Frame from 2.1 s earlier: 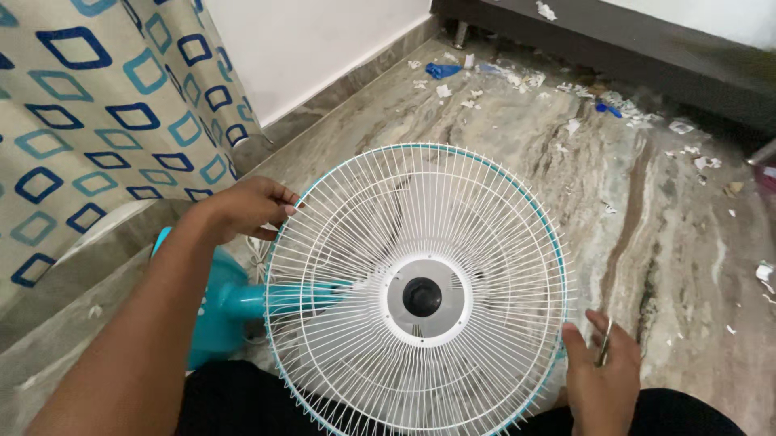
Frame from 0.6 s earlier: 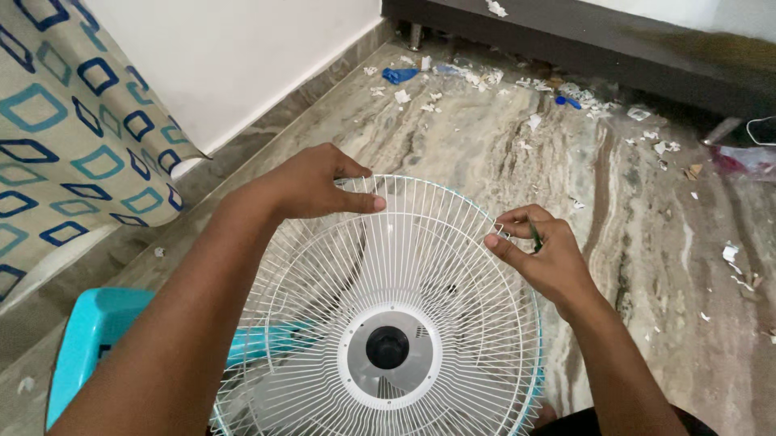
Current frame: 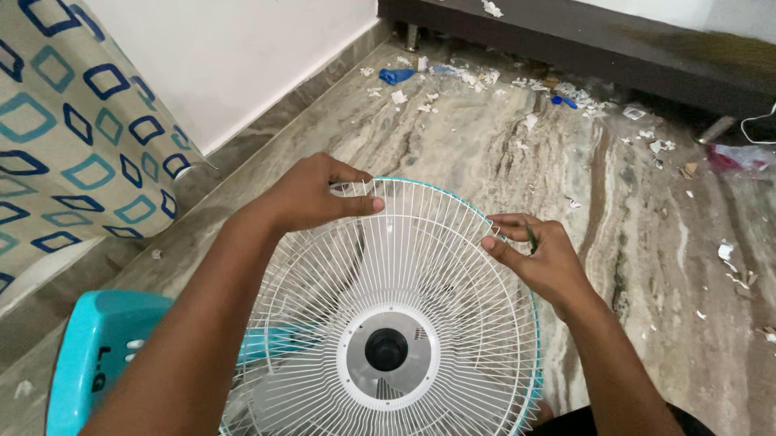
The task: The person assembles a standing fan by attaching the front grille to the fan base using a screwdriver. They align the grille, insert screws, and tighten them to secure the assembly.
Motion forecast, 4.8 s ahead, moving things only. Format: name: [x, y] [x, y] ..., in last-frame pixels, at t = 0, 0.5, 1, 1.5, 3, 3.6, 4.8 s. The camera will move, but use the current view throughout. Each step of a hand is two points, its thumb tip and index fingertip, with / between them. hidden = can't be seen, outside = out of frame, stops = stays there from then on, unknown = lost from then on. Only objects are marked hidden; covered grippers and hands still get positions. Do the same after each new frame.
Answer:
left hand: [379, 211]/[364, 186] [374, 202]/[348, 181] [299, 245]/[254, 215] [292, 255]/[251, 213] [281, 253]/[249, 225] [208, 336]/[212, 289] [202, 365]/[212, 292]
right hand: [479, 246]/[485, 238] [479, 239]/[492, 225] [487, 235]/[494, 255] [490, 235]/[495, 253] [498, 231]/[501, 229] stops

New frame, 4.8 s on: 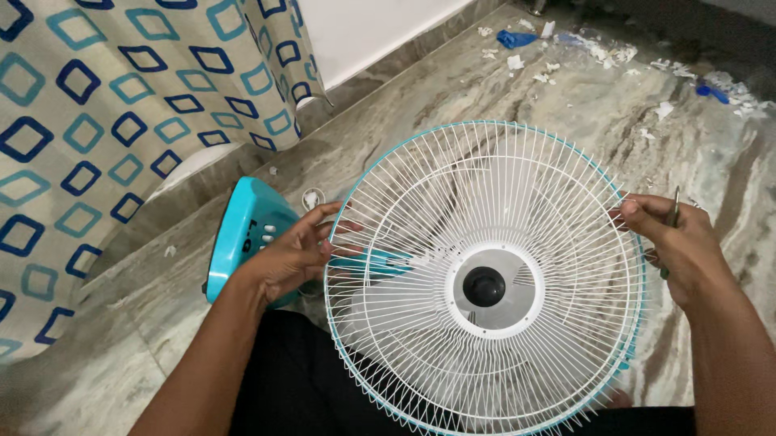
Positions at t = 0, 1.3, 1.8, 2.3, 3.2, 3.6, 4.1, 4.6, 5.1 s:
teal table fan with white wire grille: [481, 286] [483, 282] [483, 279] [484, 278] [478, 271] [481, 269] [483, 243] stops
small green-handled screwdriver: [671, 226] [669, 211] [678, 216] [665, 239] [667, 283] [672, 274] [668, 254] [668, 253] [656, 283]
left hand: [337, 257]/[348, 205] [316, 242]/[351, 255] [313, 237]/[353, 242] [337, 285]/[351, 247] [336, 267]/[345, 247] [338, 266]/[339, 244] [334, 235]/[340, 243] [338, 294]/[345, 269] [352, 306]/[349, 265]
right hand: [624, 205]/[621, 207] [619, 197]/[617, 199] [619, 204]/[632, 209] [616, 225]/[629, 233] [626, 243]/[618, 256] [624, 240]/[617, 253] [635, 218]/[622, 240] [638, 223]/[618, 234] [633, 227]/[610, 238]

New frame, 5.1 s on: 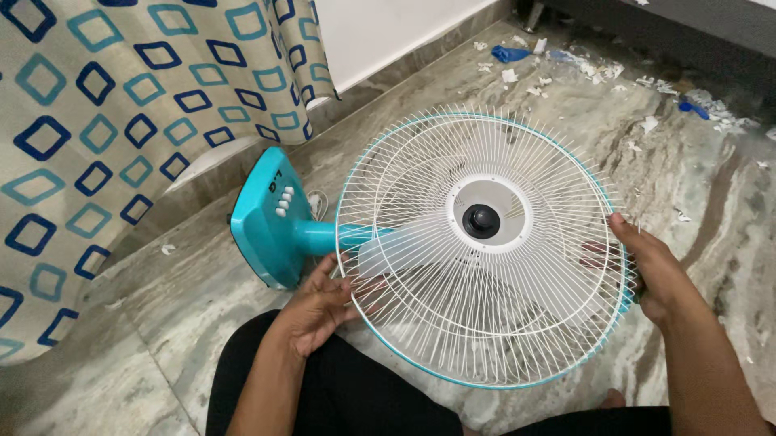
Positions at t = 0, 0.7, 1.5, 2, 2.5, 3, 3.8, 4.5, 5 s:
teal table fan with white wire grille: [478, 225] [482, 227] [472, 226] [476, 223] [472, 216] [469, 222] [466, 220] [466, 215] [475, 216]
small green-handled screwdriver: [638, 269] [645, 266] [638, 287] [640, 270] [629, 309] [644, 297] [634, 289] [626, 290] [628, 303]
left hand: [354, 287]/[351, 251] [352, 289]/[353, 256] [360, 265]/[359, 258] [369, 263]/[360, 255] [362, 226]/[351, 217] [358, 175]/[328, 154] [388, 150]/[362, 163] [368, 205]/[353, 195] [375, 205]/[362, 197]
right hand: [616, 216]/[595, 230] [621, 216]/[608, 228] [610, 216]/[589, 236] [628, 212]/[596, 232] [607, 257]/[588, 273] [617, 249]/[616, 254] [607, 246]/[604, 256] [604, 245]/[589, 252] [616, 246]/[599, 256]

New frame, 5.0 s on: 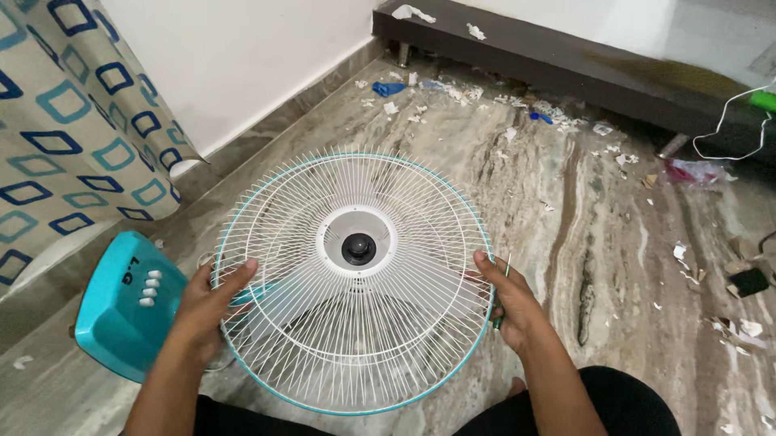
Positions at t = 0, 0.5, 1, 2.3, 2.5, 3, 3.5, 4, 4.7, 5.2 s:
small green-handled screwdriver: [501, 303] [465, 382] [468, 383] [489, 315] [482, 317] [486, 327] [490, 302] [488, 307] [480, 327] [479, 342]
left hand: [249, 265]/[239, 256] [278, 327]/[262, 309] [267, 327]/[234, 312] [232, 217]/[196, 211] [241, 202]/[213, 195] [255, 203]/[226, 186] [275, 185]/[253, 176] [270, 191]/[242, 183] [236, 236]/[224, 241] [227, 273]/[224, 266]
right hand: [480, 255]/[473, 265] [452, 322]/[446, 325] [453, 316]/[442, 326] [472, 265]/[470, 279] [468, 270]/[462, 280] [479, 272]/[474, 280] [478, 271]/[474, 270] [476, 272]/[470, 274] [473, 272]/[461, 280] [477, 291]/[462, 299]

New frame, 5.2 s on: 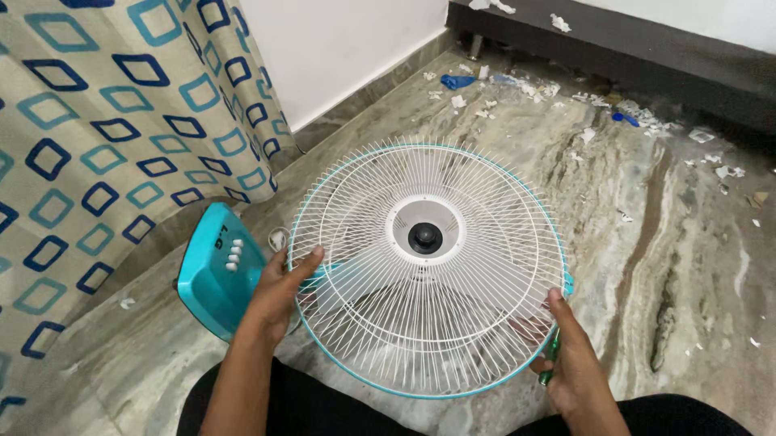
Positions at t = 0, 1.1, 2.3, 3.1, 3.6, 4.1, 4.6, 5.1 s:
small green-handled screwdriver: [553, 349] [522, 392] [520, 393] [520, 403] [520, 402] [506, 400] [521, 411] [515, 405]
left hand: [319, 252]/[312, 247] [339, 307]/[335, 298] [320, 319]/[296, 313] [259, 285]/[229, 276] [233, 303]/[197, 308] [305, 340]/[328, 327] [308, 293]/[311, 283] [235, 300]/[231, 303]
right hand: [554, 296]/[536, 303] [520, 330]/[510, 326] [551, 335]/[526, 334] [533, 340]/[515, 337] [532, 339]/[514, 332] [518, 337]/[496, 342] [531, 374]/[508, 370] [513, 343]/[513, 343]

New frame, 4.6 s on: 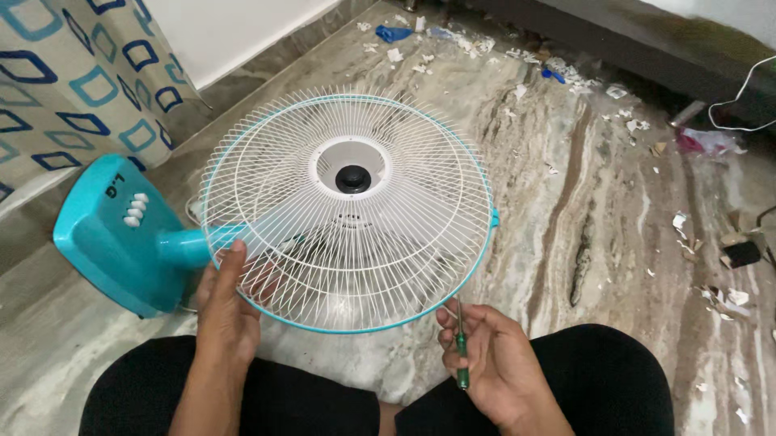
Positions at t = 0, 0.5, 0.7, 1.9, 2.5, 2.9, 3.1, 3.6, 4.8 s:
teal table fan with white wire grille: [350, 187] [363, 192] [360, 188] [355, 185] [368, 190] [376, 196] [380, 189] [392, 179] [387, 191]
small green-handled screwdriver: [461, 344] [455, 339] [459, 331] [455, 341] [468, 327] [468, 336] [490, 317] [495, 263] [491, 269]
left hand: [235, 245]/[240, 237] [144, 257]/[142, 263] [153, 257]/[102, 255] [154, 257]/[115, 252] [401, 275]/[360, 227] [393, 287]/[360, 242] [406, 282]/[384, 230] [376, 134]/[329, 94] [495, 217]/[489, 178]
right hand: [470, 309]/[450, 308] [453, 281]/[454, 283] [460, 270]/[456, 274] [435, 280]/[471, 264] [484, 286]/[468, 284] [468, 329]/[463, 314] [489, 323]/[496, 306] [471, 242]/[466, 248] [466, 261]/[469, 272]

